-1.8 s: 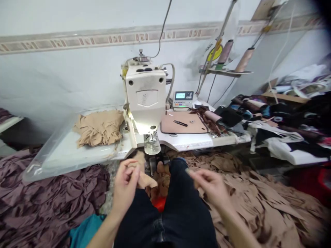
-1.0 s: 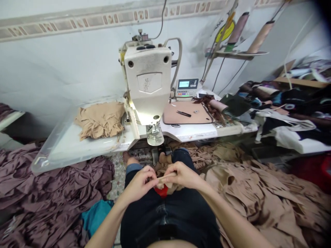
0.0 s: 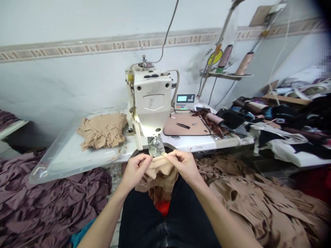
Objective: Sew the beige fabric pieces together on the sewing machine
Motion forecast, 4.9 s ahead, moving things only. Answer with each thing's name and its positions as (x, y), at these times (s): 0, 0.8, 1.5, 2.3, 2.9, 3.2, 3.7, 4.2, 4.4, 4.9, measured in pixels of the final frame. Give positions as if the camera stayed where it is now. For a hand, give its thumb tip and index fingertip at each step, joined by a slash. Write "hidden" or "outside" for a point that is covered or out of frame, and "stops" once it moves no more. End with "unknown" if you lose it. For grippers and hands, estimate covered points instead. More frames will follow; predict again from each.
beige fabric piece: (159, 174) (159, 159) (148, 163) (171, 209) (163, 190) (164, 183) (162, 168) (161, 159) (159, 161) (171, 170)
left hand: (151, 158)/(153, 164) (153, 142)/(147, 143) (137, 154)/(136, 156) (169, 201)/(165, 197) (155, 179)/(159, 177) (152, 171)/(155, 173) (152, 153)/(148, 156) (151, 141)/(148, 142) (146, 147)/(146, 149) (113, 143)/(112, 142)
right hand: (165, 155)/(166, 162) (168, 143)/(169, 150) (152, 168)/(147, 166) (165, 199)/(177, 204) (167, 174)/(174, 184) (168, 167)/(172, 177) (167, 150)/(169, 156) (169, 142)/(170, 148) (172, 156)/(177, 166) (185, 167)/(187, 176)

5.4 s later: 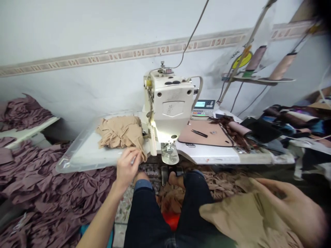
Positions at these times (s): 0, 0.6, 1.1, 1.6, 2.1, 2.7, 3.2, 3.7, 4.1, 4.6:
beige fabric piece: (132, 140) (137, 142) (161, 184) (175, 209) (175, 197) (170, 186) (172, 176) (176, 165) (166, 171) (165, 173)
left hand: (140, 153)/(142, 154) (145, 161)/(144, 159) (164, 182)/(161, 177) (167, 201)/(164, 206) (169, 186)/(169, 183) (162, 168)/(164, 174) (163, 155)/(159, 157) (166, 146)/(161, 146) (152, 156)/(151, 157) (156, 168)/(157, 172)
right hand: (247, 181)/(252, 184) (160, 228)/(163, 235) (163, 208)/(164, 207) (170, 201)/(168, 200) (181, 183)/(182, 191) (180, 168)/(179, 175) (183, 156)/(181, 161) (184, 150)/(184, 157) (189, 166)/(187, 172) (168, 172)/(167, 180)

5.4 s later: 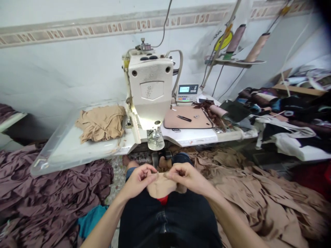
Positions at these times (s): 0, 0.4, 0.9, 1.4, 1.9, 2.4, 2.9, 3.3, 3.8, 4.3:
beige fabric piece: (163, 185) (162, 176) (160, 164) (161, 151) (167, 171) (173, 171) hidden hidden hidden hidden
beige fabric piece: hidden hidden hidden hidden hidden (100, 126) (120, 148) (153, 181) (166, 183) (161, 174)
left hand: (157, 176)/(157, 174) (152, 162)/(155, 166) (150, 146)/(145, 150) (150, 135)/(146, 135) (117, 140)/(118, 139) (110, 131)/(109, 133) (127, 148)/(125, 148) (150, 171)/(149, 165) (159, 178)/(157, 183) (149, 165)/(154, 166)
right hand: (166, 175)/(171, 182) (167, 160)/(168, 169) (165, 145)/(168, 152) (166, 135)/(169, 143) (180, 169)/(180, 175) (190, 169)/(190, 173) (186, 177)/(187, 178) (151, 187)/(153, 188) (165, 174)/(168, 181) (169, 162)/(167, 169)

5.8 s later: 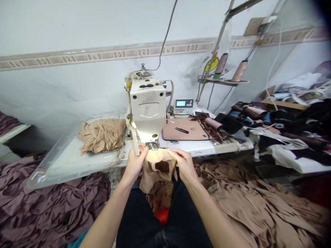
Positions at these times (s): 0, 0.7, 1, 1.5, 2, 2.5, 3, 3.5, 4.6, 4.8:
beige fabric piece: (157, 165) (144, 167) (154, 191) (170, 215) (162, 191) (162, 178) (162, 168) (160, 171) hidden hidden
beige fabric piece: hidden hidden hidden hidden hidden hidden hidden hidden (125, 153) (139, 181)
left hand: (148, 147)/(144, 147) (136, 156)/(135, 156) (146, 176)/(145, 180) (165, 199)/(160, 206) (149, 176)/(154, 175) (149, 162)/(148, 168) (148, 151)/(143, 150) (145, 148)/(144, 147) (136, 164)/(134, 163) (152, 181)/(152, 175)
right hand: (168, 150)/(168, 154) (150, 170)/(149, 178) (162, 180)/(166, 189) (166, 202)/(169, 207) (167, 175)/(167, 180) (169, 159)/(169, 165) (169, 151)/(169, 155) (170, 159)/(172, 167) (222, 169)/(225, 173) (168, 201)/(170, 198)

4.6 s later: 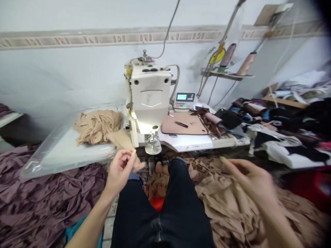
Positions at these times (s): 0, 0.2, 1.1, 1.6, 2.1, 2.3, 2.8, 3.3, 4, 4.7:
beige fabric piece: (123, 145) (137, 173) (161, 189) (157, 178) (154, 163) (154, 159) (154, 156) (142, 161) (164, 209) (157, 181)
left hand: (134, 156)/(132, 155) (150, 172)/(150, 167) (156, 181)/(156, 180) (146, 165)/(151, 168) (149, 149)/(143, 153) (149, 144)/(142, 145) (146, 140)/(142, 142) (131, 151)/(130, 153) (167, 195)/(167, 191) (147, 170)/(152, 171)
right hand: (220, 162)/(222, 166) (165, 191)/(166, 188) (163, 175)/(165, 182) (163, 161)/(164, 169) (163, 146)/(164, 153) (164, 142)/(165, 150) (164, 142)/(165, 149) (151, 164)/(147, 168) (163, 201)/(173, 209) (163, 168)/(164, 174)

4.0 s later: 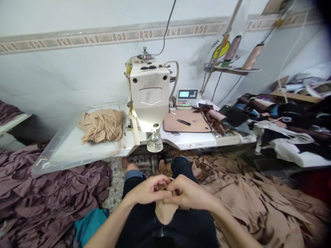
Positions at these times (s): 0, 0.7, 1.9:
beige fabric piece: (165, 205) (158, 178) (158, 156)
left hand: (168, 192)/(169, 188) (149, 167)/(153, 168) (144, 139)/(143, 140)
right hand: (164, 198)/(175, 206) (165, 165)/(165, 172) (169, 147)/(170, 153)

